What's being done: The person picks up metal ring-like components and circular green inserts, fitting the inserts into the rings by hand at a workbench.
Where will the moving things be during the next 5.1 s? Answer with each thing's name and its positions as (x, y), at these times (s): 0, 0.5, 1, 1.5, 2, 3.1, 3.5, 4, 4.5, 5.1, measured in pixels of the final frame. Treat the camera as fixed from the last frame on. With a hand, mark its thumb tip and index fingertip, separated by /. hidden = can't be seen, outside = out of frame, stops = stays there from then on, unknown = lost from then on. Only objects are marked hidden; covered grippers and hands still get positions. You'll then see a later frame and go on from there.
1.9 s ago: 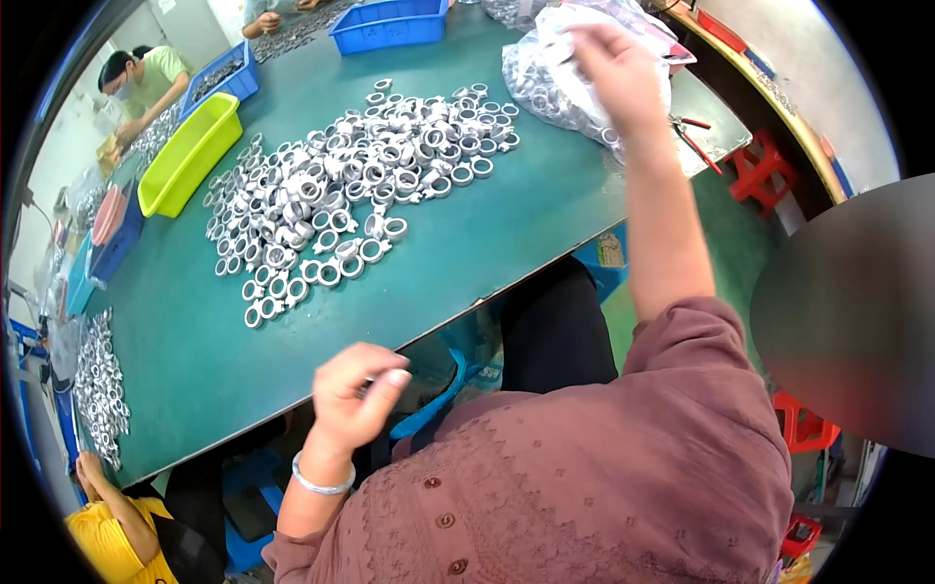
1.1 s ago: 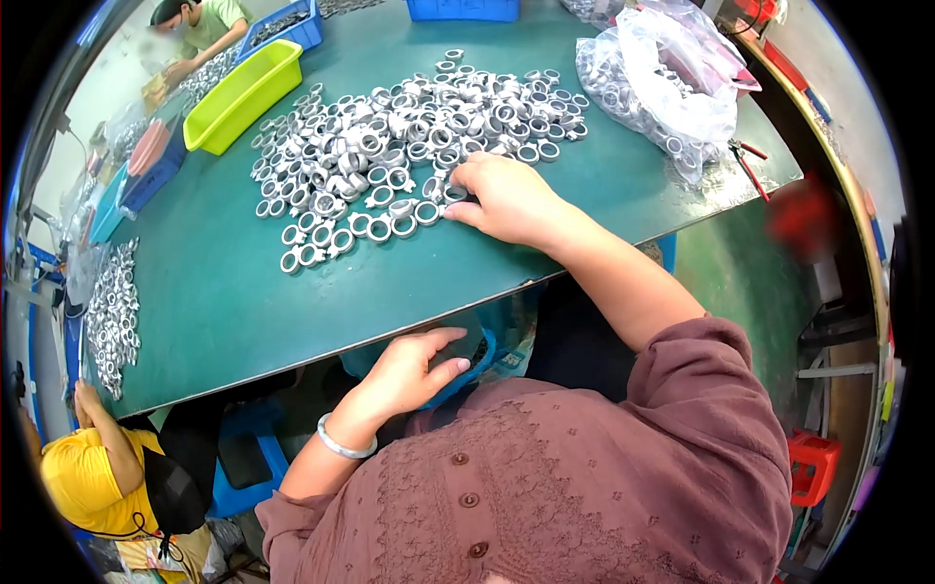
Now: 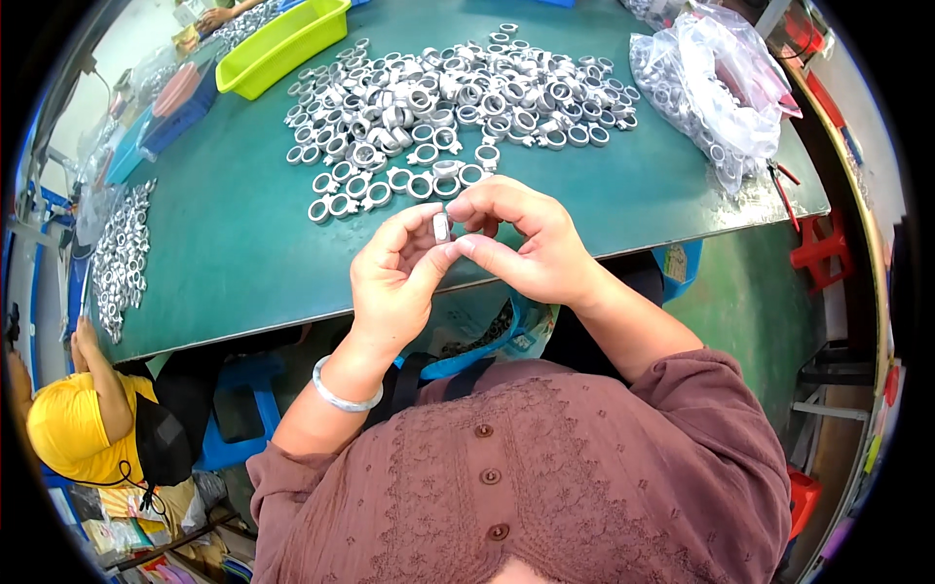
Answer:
silver metal ring with tab: (441, 228) (443, 235) (447, 236) (449, 236) (484, 207) hidden hidden hidden hidden hidden
silver metal ring with tab: (486, 153) (486, 153) (486, 153) (486, 153) (486, 153) (493, 157) (454, 223) (450, 230) stops

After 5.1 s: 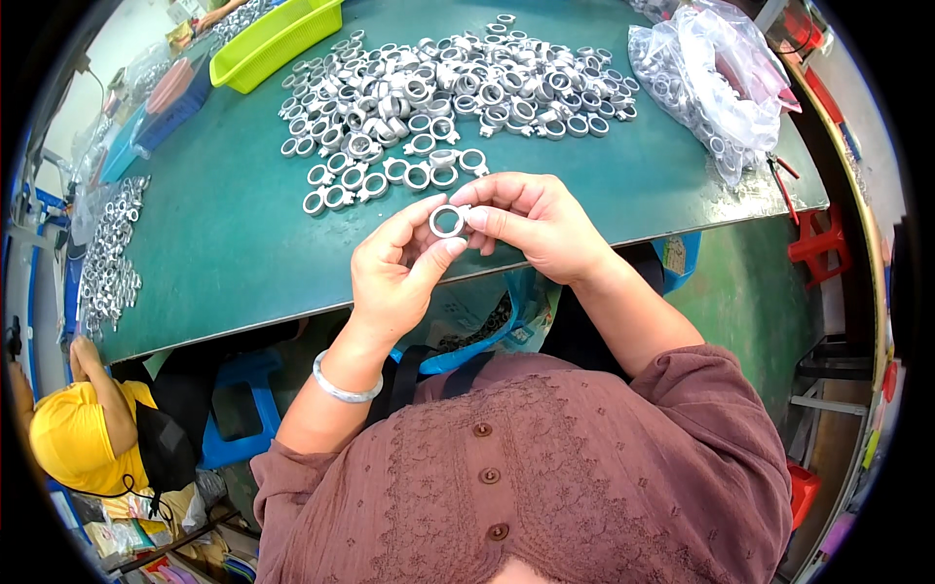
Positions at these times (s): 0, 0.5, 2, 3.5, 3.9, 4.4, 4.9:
silver metal ring with tab: (446, 222) (445, 220) (452, 234) (414, 255) (402, 254) (405, 256) (408, 262)
silver metal ring with tab: (472, 161) (472, 161) (472, 161) (450, 208) (439, 209) (441, 210) (455, 209)
left hand: (458, 243)/(447, 199) (454, 239)/(450, 201) (456, 255)/(426, 180) (427, 205)/(443, 213) (412, 196)/(434, 215) (412, 194)/(436, 215) (419, 206)/(443, 222)
right hand: (471, 213)/(453, 205) (471, 213)/(456, 208) (476, 233)/(457, 200) (455, 236)/(459, 185) (454, 234)/(446, 199) (446, 231)/(443, 201) (452, 229)/(454, 202)

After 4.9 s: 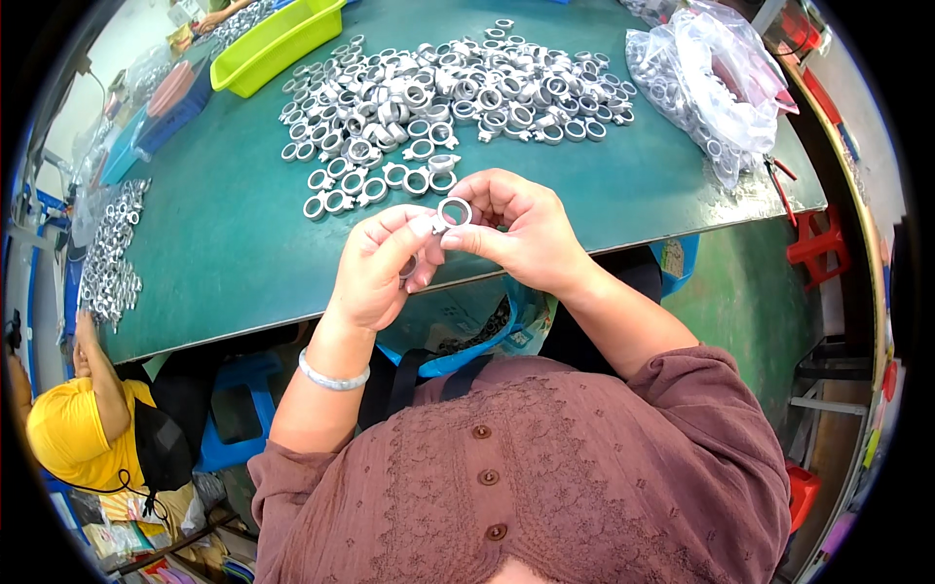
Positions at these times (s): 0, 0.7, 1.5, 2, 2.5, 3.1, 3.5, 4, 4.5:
silver metal ring with tab: (408, 266) hidden hidden hidden hidden (430, 325) hidden hidden hidden
silver metal ring with tab: (454, 213) (450, 213) (466, 219) (475, 227) (541, 176) hidden hidden hidden hidden
silver metal ring with tab: (441, 162) (441, 162) (441, 162) (441, 162) (441, 162) (441, 162) (442, 163) (437, 226) (430, 239)
left hand: (419, 211)/(442, 226) (423, 219)/(436, 218) (436, 228)/(448, 225) (437, 227)/(459, 241) (460, 273)/(470, 285) (454, 330)/(443, 309) (470, 339)/(470, 311) (419, 222)/(431, 214) (423, 233)/(440, 213)
right hand: (451, 233)/(453, 206) (459, 232)/(449, 198) (476, 236)/(469, 201) (486, 244)/(467, 216) (543, 203)/(532, 169) (694, 54)/(706, 38) (467, 178)/(450, 157) (463, 237)/(446, 211) (454, 249)/(447, 221)

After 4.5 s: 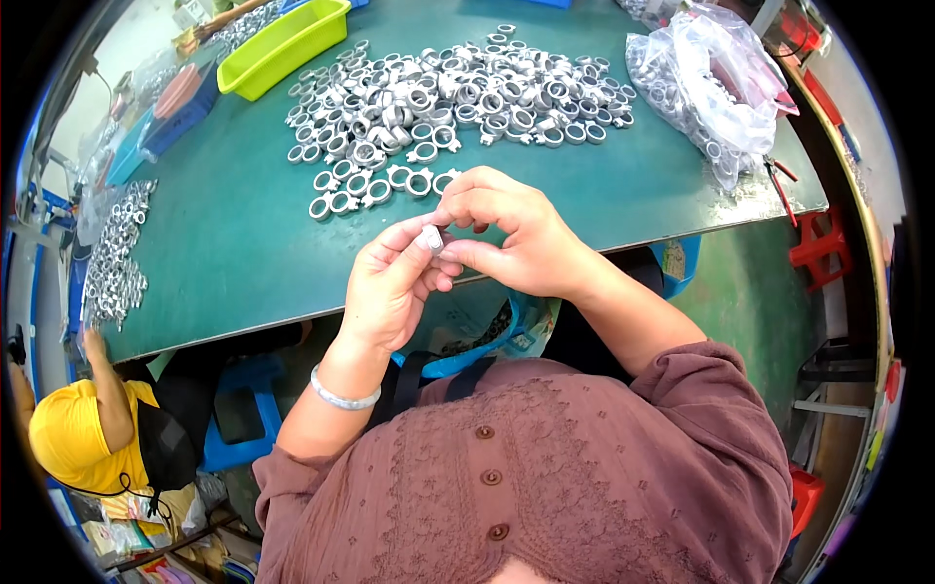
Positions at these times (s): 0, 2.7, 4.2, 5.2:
silver metal ring with tab: (432, 239) (452, 230) (439, 235) hidden
silver metal ring with tab: (443, 182) (443, 182) (443, 182) (446, 214)
left hand: (426, 234)/(442, 214) (420, 228)/(443, 217) (448, 256)/(431, 210) (431, 220)/(442, 203)
right hand: (456, 249)/(449, 221) (477, 226)/(459, 209) (479, 224)/(467, 201) (466, 232)/(453, 188)

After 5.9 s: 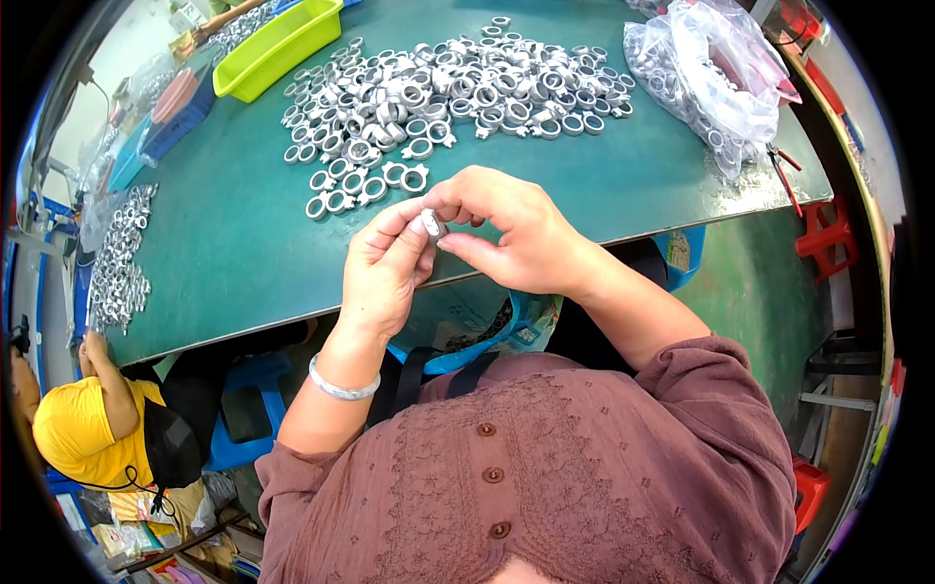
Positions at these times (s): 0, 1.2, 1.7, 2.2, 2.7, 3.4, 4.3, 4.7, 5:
left hand: (422, 218)/(438, 201) (416, 218)/(430, 213) (416, 216)/(428, 211) (411, 211)/(432, 214) (408, 210)/(431, 216) (399, 207)/(429, 217) (388, 206)/(430, 213) (388, 204)/(435, 221) (390, 206)/(434, 223)
right hand: (451, 240)/(438, 204) (462, 202)/(443, 191) (464, 202)/(448, 190) (460, 200)/(446, 196) (460, 199)/(447, 200) (455, 216)/(451, 214) (437, 260)/(453, 241) stops

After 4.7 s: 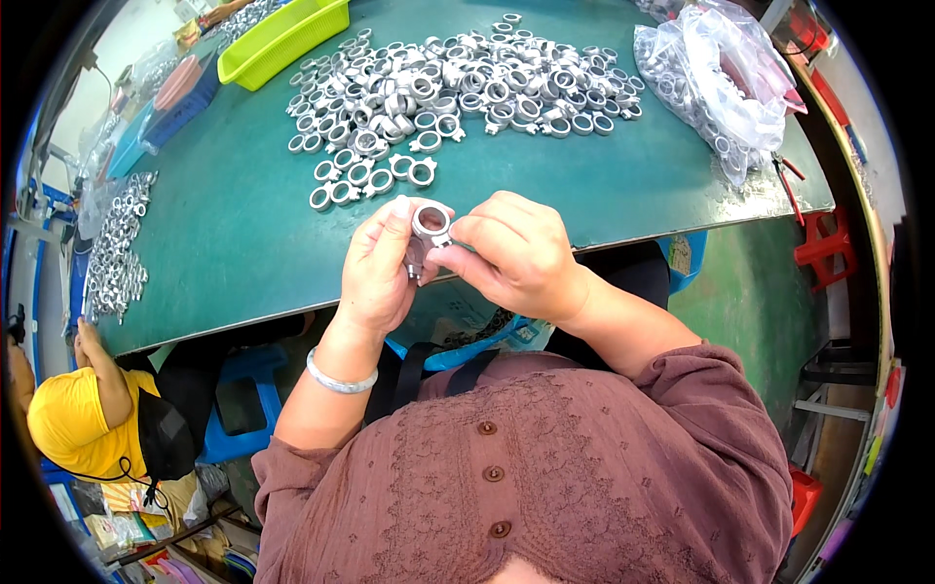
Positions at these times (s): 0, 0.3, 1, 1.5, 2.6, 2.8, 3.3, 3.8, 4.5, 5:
silver metal ring with tab: (431, 220) (431, 221) (423, 217) (424, 228) (418, 204) (423, 206) (430, 208) (435, 209) (655, 65) hidden
left hand: (396, 197)/(442, 215) (397, 198)/(441, 217) (385, 200)/(440, 221) (381, 204)/(438, 233) (386, 196)/(433, 196) (390, 197)/(435, 199) (403, 197)/(437, 205) (408, 195)/(438, 209) (454, 295)/(468, 301) (459, 322)/(448, 303)
right hand: (444, 256)/(461, 237) (444, 256)/(462, 236) (431, 260)/(451, 242) (443, 252)/(435, 209) (450, 213)/(438, 190) (451, 211)/(439, 191) (452, 216)/(441, 192) (451, 223)/(435, 184) (645, 81)/(663, 61) (627, 75)/(633, 57)

